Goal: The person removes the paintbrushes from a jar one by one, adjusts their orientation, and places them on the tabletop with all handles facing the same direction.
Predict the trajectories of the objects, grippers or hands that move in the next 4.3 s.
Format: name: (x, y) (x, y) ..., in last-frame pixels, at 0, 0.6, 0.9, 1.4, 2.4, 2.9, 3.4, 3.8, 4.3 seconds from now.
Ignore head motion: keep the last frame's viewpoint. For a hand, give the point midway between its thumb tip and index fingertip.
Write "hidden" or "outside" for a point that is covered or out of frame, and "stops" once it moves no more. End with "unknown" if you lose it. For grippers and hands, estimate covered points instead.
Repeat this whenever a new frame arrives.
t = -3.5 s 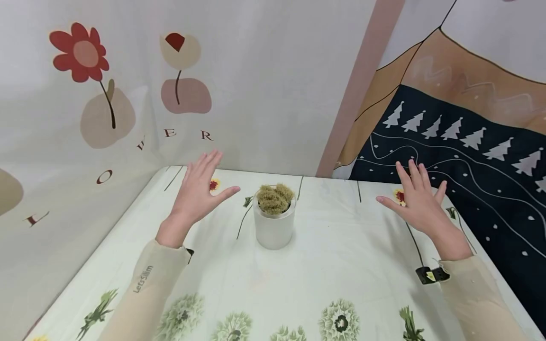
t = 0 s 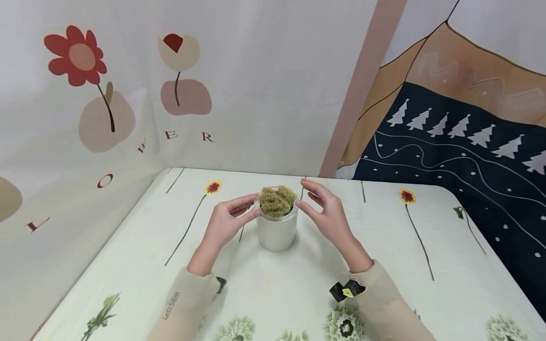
wide orange-handled paintbrush: hidden hidden hidden (285, 198) (287, 193) (291, 190) (298, 182) (307, 176) (316, 170)
right hand: (292, 192) (283, 195) (281, 194) (282, 194) (287, 185) (295, 175) (308, 164) (321, 156) (335, 150)

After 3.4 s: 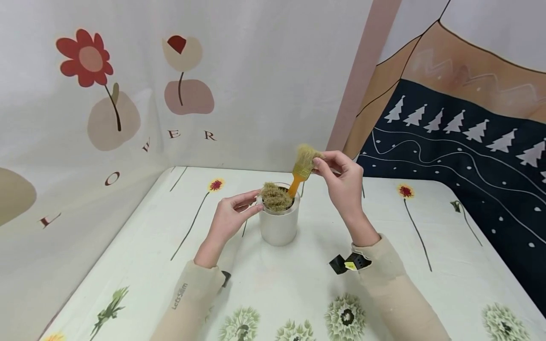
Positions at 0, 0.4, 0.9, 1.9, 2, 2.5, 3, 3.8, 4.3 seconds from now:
wide orange-handled paintbrush: (299, 176) (307, 170) (316, 165) (326, 167) (327, 168) (331, 172) (333, 178) (332, 186) (329, 192)
right hand: (308, 159) (320, 151) (333, 145) (343, 146) (344, 146) (345, 149) (345, 154) (342, 161) (336, 165)

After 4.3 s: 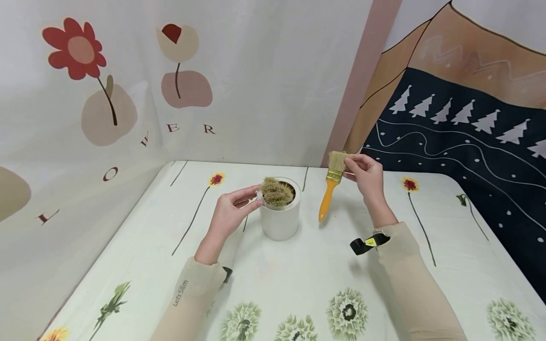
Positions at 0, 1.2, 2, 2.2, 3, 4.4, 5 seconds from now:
wide orange-handled paintbrush: (331, 187) (323, 199) (320, 207) (321, 208) (321, 211) (323, 217) (323, 217)
right hand: (339, 158) (328, 172) (322, 181) (322, 181) (324, 184) (332, 191) (326, 194)

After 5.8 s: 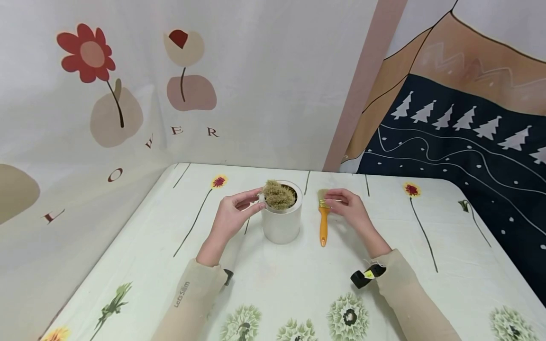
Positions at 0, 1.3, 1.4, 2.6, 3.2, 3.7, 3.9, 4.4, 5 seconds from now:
right hand: (320, 196) (302, 190) (302, 190) (285, 192) (283, 195) stops

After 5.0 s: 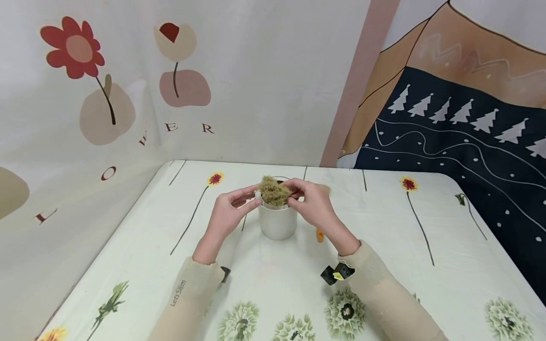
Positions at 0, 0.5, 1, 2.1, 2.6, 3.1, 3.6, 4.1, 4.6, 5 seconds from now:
narrow orange-handled paintbrush: (283, 196) (287, 195) (288, 191) (316, 156) (330, 159) (338, 169) (340, 180) (343, 189) (342, 198) (341, 203)
right hand: (278, 194) (280, 195) (283, 188) (323, 129) (336, 133) (341, 145) (342, 155) (345, 164) (343, 173) (340, 179)

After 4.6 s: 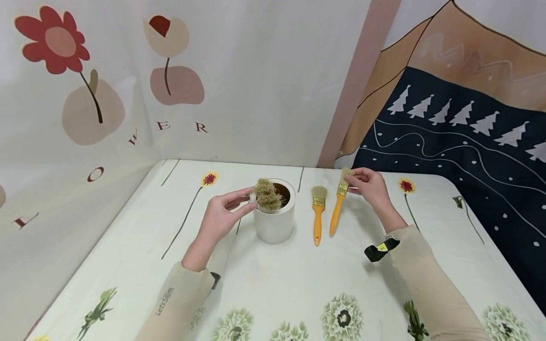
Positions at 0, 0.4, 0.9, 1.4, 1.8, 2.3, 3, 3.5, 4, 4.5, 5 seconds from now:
narrow orange-handled paintbrush: (340, 201) (338, 206) (336, 210) (335, 213) stops
right hand: (341, 175) (338, 181) (335, 186) (333, 192) (333, 192) (337, 190) (335, 185) (329, 184) (321, 185) (311, 186) (297, 182)

